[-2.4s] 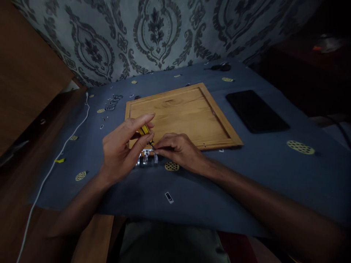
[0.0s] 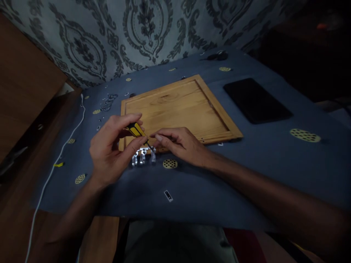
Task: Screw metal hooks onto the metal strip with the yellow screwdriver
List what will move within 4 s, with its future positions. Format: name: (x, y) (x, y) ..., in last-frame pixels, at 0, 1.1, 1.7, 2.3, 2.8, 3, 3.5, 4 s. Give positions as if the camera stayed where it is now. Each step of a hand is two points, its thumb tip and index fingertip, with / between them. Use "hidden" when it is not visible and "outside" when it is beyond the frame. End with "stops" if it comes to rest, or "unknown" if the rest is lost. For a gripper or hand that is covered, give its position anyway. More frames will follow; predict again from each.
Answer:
yellow and black screwdriver: (141, 134) (132, 134) (138, 136) (140, 136) (141, 136) (141, 135) (141, 137) (133, 135)
left hand: (146, 138)/(142, 113) (134, 131)/(121, 106) (146, 137)/(139, 112) (146, 139)/(143, 116) (146, 140)/(145, 116) (145, 140)/(146, 116) (145, 139)/(145, 114) (139, 134)/(131, 110)
right hand: (155, 137)/(151, 146) (155, 134)/(154, 145) (154, 136)/(154, 148) (154, 138)/(152, 148) (155, 132)/(149, 137) (156, 131)/(150, 131) stops

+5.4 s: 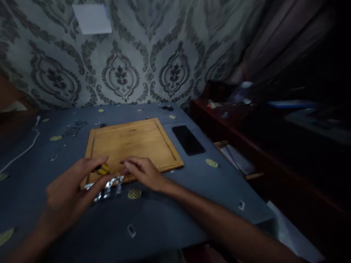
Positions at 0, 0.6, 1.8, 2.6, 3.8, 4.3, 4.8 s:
yellow and black screwdriver: (106, 172) (106, 166) (107, 167) (106, 169) (105, 165) (110, 162) (109, 162)
left hand: (111, 170)/(110, 155) (113, 169)/(110, 153) (114, 171)/(113, 154) (114, 173)/(118, 156) (110, 169)/(116, 147) stops

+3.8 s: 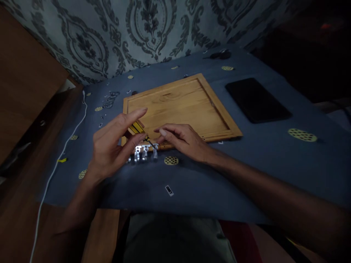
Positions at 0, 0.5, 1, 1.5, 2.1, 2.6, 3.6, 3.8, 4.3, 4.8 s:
yellow and black screwdriver: (140, 131) (145, 129) (144, 130) (145, 131) (147, 130) (147, 128) (158, 129) (165, 122) (165, 118) (165, 118)
left hand: (146, 136)/(152, 109) (144, 132)/(152, 105) (146, 133)/(151, 108) (149, 134)/(152, 110) (155, 134)/(156, 112) (155, 133)/(161, 112) (145, 128)/(143, 115) (126, 122)/(126, 116) unknown
right hand: (157, 131)/(158, 142) (159, 130)/(158, 141) (161, 128)/(160, 141) (160, 128)/(157, 139) (160, 131)/(157, 141) (160, 131)/(154, 138) (157, 134)/(152, 133) (164, 124)/(160, 124) (173, 122)/(170, 119) (173, 119)/(172, 118)

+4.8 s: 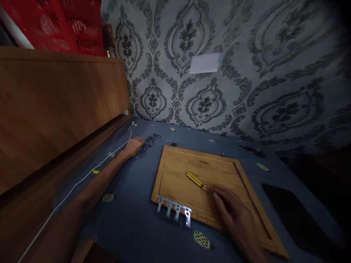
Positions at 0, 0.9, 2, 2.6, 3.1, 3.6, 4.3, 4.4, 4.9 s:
silver metal hook: hidden (201, 204) (199, 241) (201, 234) (200, 229) (200, 221) stops
left hand: (146, 147)/(145, 142) (192, 200)/(186, 198) (197, 228)/(196, 224) (190, 202)/(191, 205) (192, 205)/(189, 210) (190, 204)/(192, 209) (196, 212)/(196, 214) (201, 222)/(196, 215) (198, 227)/(193, 216)
right hand: (215, 194)/(209, 190) (212, 230)/(203, 211) outside/(197, 261) (202, 247)/(198, 251) (201, 242)/(198, 248) (200, 233)/(197, 238) (199, 231)/(195, 235) (199, 231)/(195, 235) (200, 235)/(195, 233)

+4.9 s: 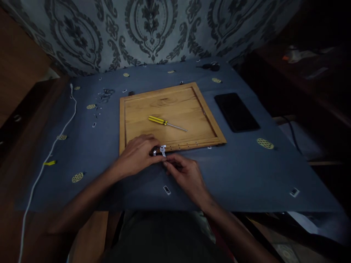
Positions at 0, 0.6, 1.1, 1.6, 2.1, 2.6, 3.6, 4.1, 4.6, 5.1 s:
right hand: (164, 163)/(162, 163) (172, 153)/(165, 150) (168, 156)/(160, 154) (169, 156)/(162, 157) (170, 157)/(159, 155) (170, 156)/(160, 155) (169, 159)/(160, 156) (169, 160)/(160, 158) (170, 159)/(159, 157) (170, 157)/(161, 155)

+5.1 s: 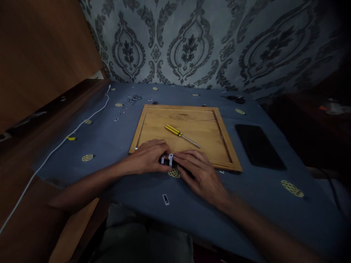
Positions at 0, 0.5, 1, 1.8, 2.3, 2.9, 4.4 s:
left hand: (169, 168)/(168, 156) (168, 171)/(166, 155) (170, 170)/(165, 158) (172, 170)/(168, 158) (174, 170)/(167, 158) stops

